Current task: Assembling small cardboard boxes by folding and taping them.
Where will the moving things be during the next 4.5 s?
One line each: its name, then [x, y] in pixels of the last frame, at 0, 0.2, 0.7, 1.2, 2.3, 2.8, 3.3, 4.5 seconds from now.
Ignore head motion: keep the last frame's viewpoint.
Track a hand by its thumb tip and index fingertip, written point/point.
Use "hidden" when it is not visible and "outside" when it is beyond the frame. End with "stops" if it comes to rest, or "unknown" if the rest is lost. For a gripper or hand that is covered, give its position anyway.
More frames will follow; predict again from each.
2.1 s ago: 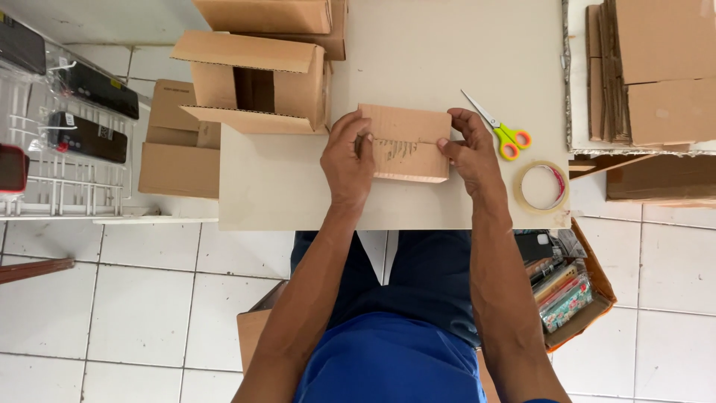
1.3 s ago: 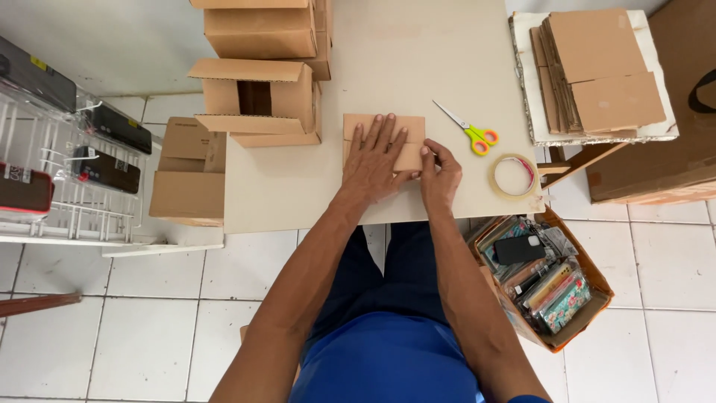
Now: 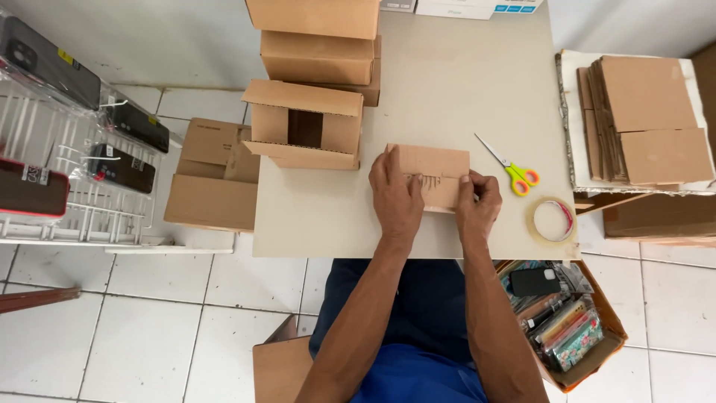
left hand: [418, 176]/[396, 149] [417, 178]/[388, 154] [415, 179]/[393, 163] [421, 181]/[405, 166] [417, 184]/[405, 170] [418, 187]/[401, 168] [425, 192]/[409, 174] [465, 206]/[456, 170]
right hand: [467, 177]/[470, 179] [467, 177]/[468, 180] [471, 177]/[469, 180] [474, 184]/[478, 182] [478, 185]/[478, 182] [478, 185]/[476, 181] [483, 187]/[482, 179] [477, 185]/[481, 174]

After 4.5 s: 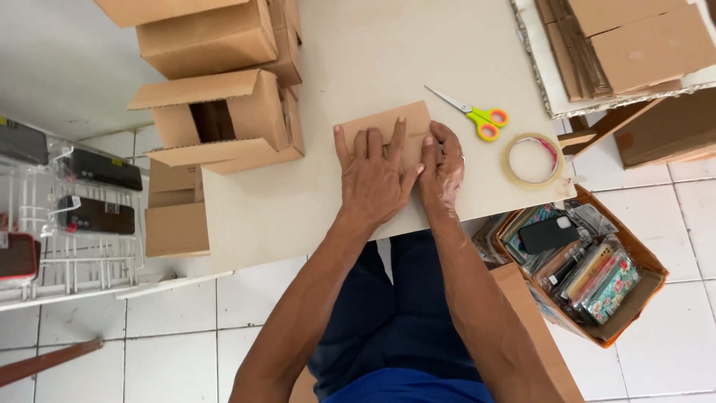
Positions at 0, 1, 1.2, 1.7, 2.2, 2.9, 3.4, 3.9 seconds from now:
small cardboard box with black markings: [386, 140] [378, 139] [380, 136] [383, 136] [380, 136] [383, 139] [375, 155] [375, 155]
roll of clear tape: [533, 160] [533, 160] [533, 160] [533, 160] [534, 157] [490, 153] [399, 204] [375, 254]
left hand: [419, 162]/[400, 126] [421, 167]/[408, 122] [418, 167]/[409, 122] [421, 166]/[408, 121] [417, 167]/[406, 118] [414, 168]/[399, 109] [388, 256]/[364, 221] [326, 270]/[325, 229]
right hand: [429, 136]/[434, 124] [423, 140]/[427, 126] [418, 140]/[417, 130] [462, 155]/[476, 128] [505, 173]/[510, 162] [500, 186]/[500, 172] [437, 239]/[426, 226] [430, 265]/[411, 256]

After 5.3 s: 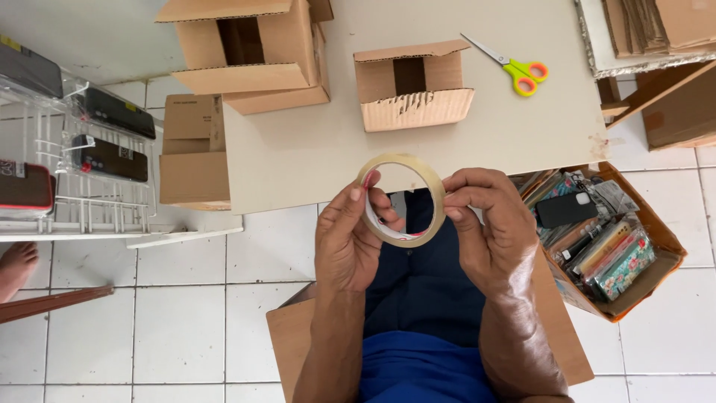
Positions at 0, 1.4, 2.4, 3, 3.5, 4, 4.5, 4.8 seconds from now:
roll of clear tape: [402, 200] [409, 240] [407, 251] [413, 249] stops
left hand: [358, 194]/[375, 174] [434, 248]/[424, 205] [433, 264]/[428, 204] [435, 262]/[433, 209] [438, 264]/[436, 205] [438, 268]/[438, 208] [438, 273]/[441, 209] [434, 272]/[435, 202]
right hand: [450, 198]/[446, 199] [426, 188]/[421, 191] [423, 196]/[417, 200] [427, 200]/[423, 206] [432, 200]/[427, 204] [437, 200]/[432, 202] [437, 200]/[433, 203] [430, 193]/[446, 172]

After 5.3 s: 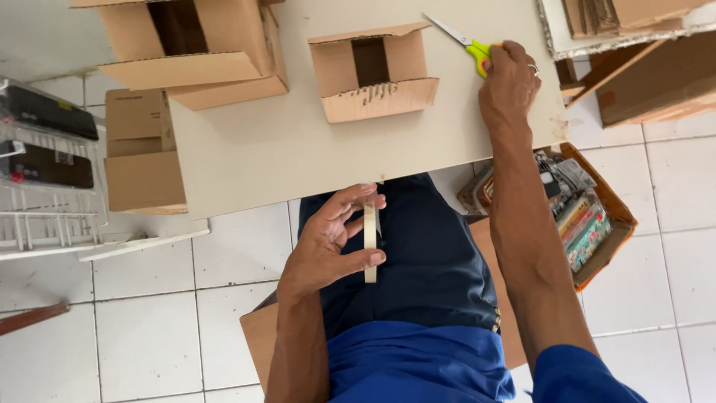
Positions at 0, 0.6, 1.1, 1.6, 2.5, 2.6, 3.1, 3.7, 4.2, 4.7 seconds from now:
roll of clear tape: [371, 241] [347, 236] [328, 267] [346, 288] [349, 293] [352, 292] [368, 299] stops
yellow and orange scissors: [472, 47] [475, 70] [523, 84] [499, 210] [460, 224] [460, 225] [462, 226] [461, 224] [458, 225] [458, 232]
left hand: [384, 256]/[374, 188] [373, 251]/[351, 178] [364, 290]/[341, 209] [384, 323]/[361, 230] [384, 325]/[362, 223] [385, 326]/[365, 222] [399, 331]/[385, 230] [400, 328]/[392, 229] [398, 325]/[391, 228] [394, 327]/[392, 232]
right hand: [491, 65]/[491, 61] [500, 88]/[495, 76] [520, 127]/[512, 98] [540, 236]/[484, 200] [505, 242]/[458, 218] [505, 242]/[459, 218] [500, 243]/[457, 223] [499, 236]/[458, 218] [493, 235]/[454, 220] [491, 249]/[454, 232]

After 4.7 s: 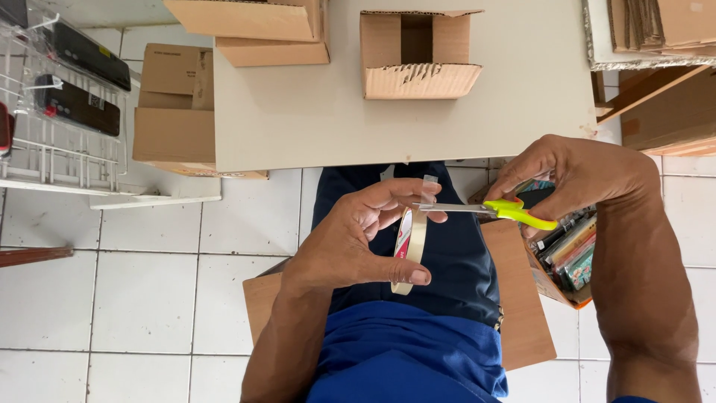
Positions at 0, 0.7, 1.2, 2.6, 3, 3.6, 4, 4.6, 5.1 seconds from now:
roll of clear tape: [409, 250] [406, 250] [399, 247] [418, 215] [436, 206] [515, 178] [549, 113] [536, 53] [535, 56]
yellow and orange scissors: [492, 209] [495, 213] [538, 119] [514, 105] stops
left hand: [427, 280]/[437, 190] [422, 277]/[432, 187] [420, 275]/[426, 183] [454, 232]/[427, 139] [477, 231]/[452, 131] [418, 69]/[429, 10] [417, 59]/[421, 39] [412, 62]/[421, 39] [412, 72]/[413, 50]
right hand: [520, 232]/[484, 213] [525, 221]/[489, 207] [544, 139]/[553, 132] [460, 254]/[489, 202] [448, 241]/[488, 221] [504, 202]/[536, 194] [537, 137]/[558, 129] [510, 69]/[534, 40] [454, 47]/[485, 31]

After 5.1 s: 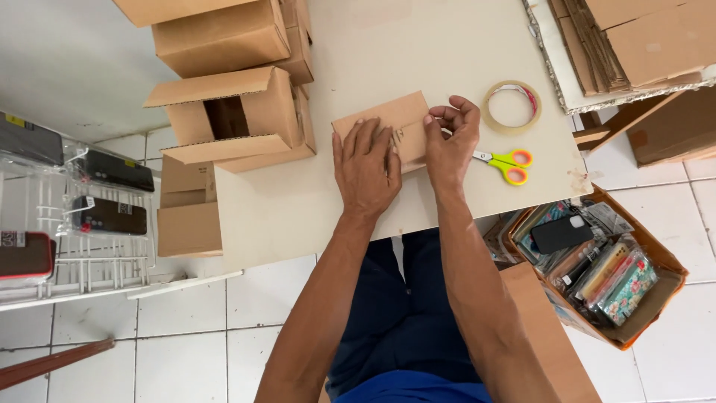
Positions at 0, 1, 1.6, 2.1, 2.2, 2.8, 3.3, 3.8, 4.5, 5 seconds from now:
left hand: [392, 149]/[389, 129] [344, 151]/[329, 130] stops
right hand: [428, 118]/[453, 100] [439, 130]/[458, 125] [435, 132]/[454, 129] stops

